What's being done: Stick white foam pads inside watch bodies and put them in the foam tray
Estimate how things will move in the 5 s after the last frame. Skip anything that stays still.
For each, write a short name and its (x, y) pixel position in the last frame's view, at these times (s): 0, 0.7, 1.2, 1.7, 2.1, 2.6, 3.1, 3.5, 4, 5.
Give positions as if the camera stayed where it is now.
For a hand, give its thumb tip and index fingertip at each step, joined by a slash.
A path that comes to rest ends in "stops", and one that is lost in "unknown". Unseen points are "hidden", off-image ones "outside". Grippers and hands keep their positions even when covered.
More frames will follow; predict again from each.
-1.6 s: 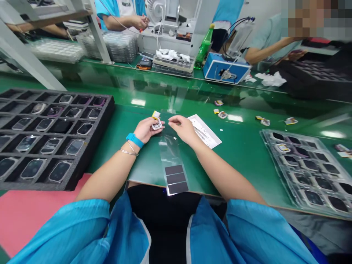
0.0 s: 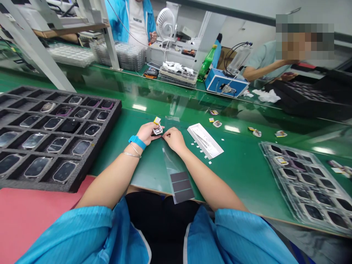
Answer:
white watch body with battery: (157, 131) (158, 130) (161, 131) (164, 136) (164, 137) (164, 135) (167, 137) (165, 134) (167, 130) (60, 149)
left hand: (161, 127)/(160, 124) (160, 126)/(160, 124) (163, 127)/(163, 125) (167, 132)/(167, 131) (168, 133)/(168, 132) (167, 132)/(168, 131) (172, 137)/(171, 133) (166, 133)/(170, 128) (170, 130)/(171, 125) (55, 149)/(63, 132)
right hand: (164, 135)/(162, 138) (166, 134)/(167, 137) (168, 130)/(170, 132) (167, 133)/(171, 132) (167, 134)/(173, 131) (167, 133)/(170, 126) (170, 129)/(168, 130) (167, 133)/(163, 134) (165, 134)/(169, 122) unknown

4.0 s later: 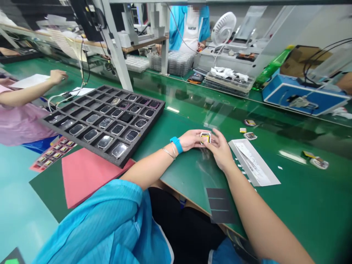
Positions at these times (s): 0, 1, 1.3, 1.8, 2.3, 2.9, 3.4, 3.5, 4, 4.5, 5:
white watch body with battery: (205, 137) (122, 133) (92, 110) hidden hidden hidden hidden hidden hidden hidden hidden
white watch body with battery: (250, 136) (250, 136) (250, 136) (250, 136) (250, 136) (235, 127) (247, 120) (253, 124) (259, 156) (257, 156) (274, 152)
clear backing sheet with dark pads: (218, 189) (218, 189) (216, 182) (214, 170) (212, 159) (207, 165) (179, 150) (174, 146) (178, 155) (179, 174) (210, 163)
left hand: (209, 139)/(211, 133) (121, 132)/(126, 120) (99, 115)/(91, 102) (107, 103)/(95, 104) (176, 141)/(178, 119) (219, 183)/(217, 160) (191, 169)/(195, 146) (191, 165)/(191, 147) (177, 168)/(178, 153) (160, 169)/(166, 173) (201, 145)/(206, 151)

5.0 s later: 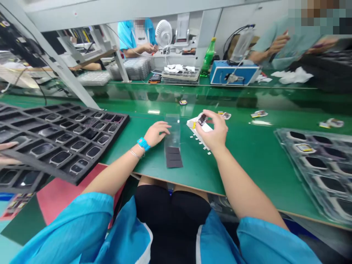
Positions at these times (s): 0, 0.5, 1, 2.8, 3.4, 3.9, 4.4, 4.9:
white watch body with battery: (203, 120) (180, 130) (169, 125) (171, 123) (173, 123) (174, 123) (186, 130) (188, 131)
left hand: (163, 133)/(168, 137) (179, 131)/(185, 131) (172, 129)/(173, 121) (180, 126)/(176, 116) (173, 121)/(176, 121) (177, 128)/(175, 118) (187, 134)/(177, 125) (189, 132)/(178, 124)
right hand: (198, 124)/(200, 112) (180, 137)/(176, 127) (185, 104)/(181, 101) (94, 112)/(92, 111) (140, 109)/(136, 107) (186, 129)/(185, 128) (182, 134)/(177, 135) (187, 131)/(182, 133)

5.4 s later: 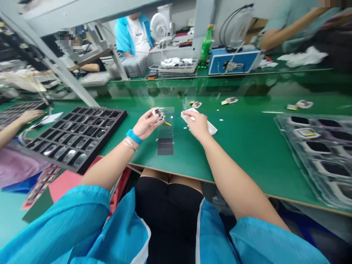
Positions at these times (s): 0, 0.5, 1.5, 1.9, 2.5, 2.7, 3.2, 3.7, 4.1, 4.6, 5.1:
white watch body with battery: (158, 114) (163, 115) (169, 128) (166, 128) (164, 130) (164, 130) (164, 131) (164, 131) (165, 132) (166, 132) (166, 129)
left hand: (161, 116)/(159, 109) (163, 115)/(163, 109) (170, 127)/(174, 123) (169, 125)/(170, 124) (167, 127)/(168, 125) (167, 127)/(167, 125) (167, 127)/(167, 125) (168, 128)/(168, 126) (169, 128)/(170, 127) (169, 128)/(169, 126) (166, 127)/(170, 124)
right hand: (185, 117)/(180, 114) (167, 123)/(169, 122) (170, 121)/(169, 120) (173, 129)/(172, 128) (173, 140)/(170, 140) (173, 140)/(170, 140) (172, 140)/(171, 141) (164, 128)/(169, 128) (165, 129)/(170, 127) (168, 126)/(169, 121) (169, 124)/(168, 125)

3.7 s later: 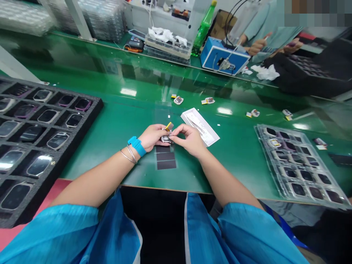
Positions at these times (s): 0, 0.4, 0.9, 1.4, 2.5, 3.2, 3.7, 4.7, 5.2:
white watch body with battery: (166, 137) (167, 138) (169, 139) (170, 136) (165, 127) outside hidden hidden hidden
white watch body with battery: (178, 100) (178, 100) (178, 100) (178, 100) (178, 100) (165, 93) (183, 123) (165, 123) (164, 125)
left hand: (170, 132)/(171, 131) (170, 133)/(172, 132) (173, 133)/(172, 131) (169, 133)/(174, 129) (166, 131)/(168, 121) outside (31, 131)/(26, 105) (171, 126)/(171, 118) (174, 135)/(170, 117)
right hand: (168, 135)/(173, 134) (168, 136)/(175, 133) (172, 131)/(173, 125) (175, 130)/(173, 131) (165, 130)/(166, 115) (159, 98)/(161, 95) (177, 124)/(174, 110) (178, 128)/(176, 126) (172, 130)/(169, 132)

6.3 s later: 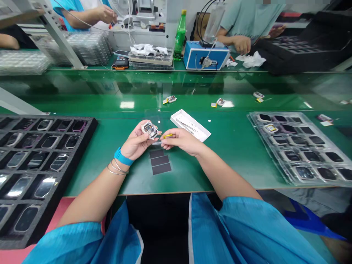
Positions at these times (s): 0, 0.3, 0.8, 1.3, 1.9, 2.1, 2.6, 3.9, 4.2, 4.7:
white watch body with battery: (150, 130) (153, 133) (158, 136) (160, 139) (155, 140) (150, 138) (152, 144) (153, 145) stops
left hand: (152, 134)/(150, 123) (156, 137)/(154, 126) (159, 138)/(159, 128) (162, 141)/(162, 132) (159, 137)/(158, 134) (153, 134)/(154, 131) (156, 139)/(159, 137) (161, 139)/(160, 139) (159, 140)/(160, 136) (160, 141)/(162, 136)
right hand: (159, 143)/(160, 140) (168, 135)/(165, 129) (167, 133)/(163, 123) (165, 136)/(163, 131) (163, 133)/(159, 127) (164, 146)/(162, 148) (164, 152)/(162, 153) (156, 144)/(161, 140) (156, 141)/(158, 131) (158, 137)/(157, 139)

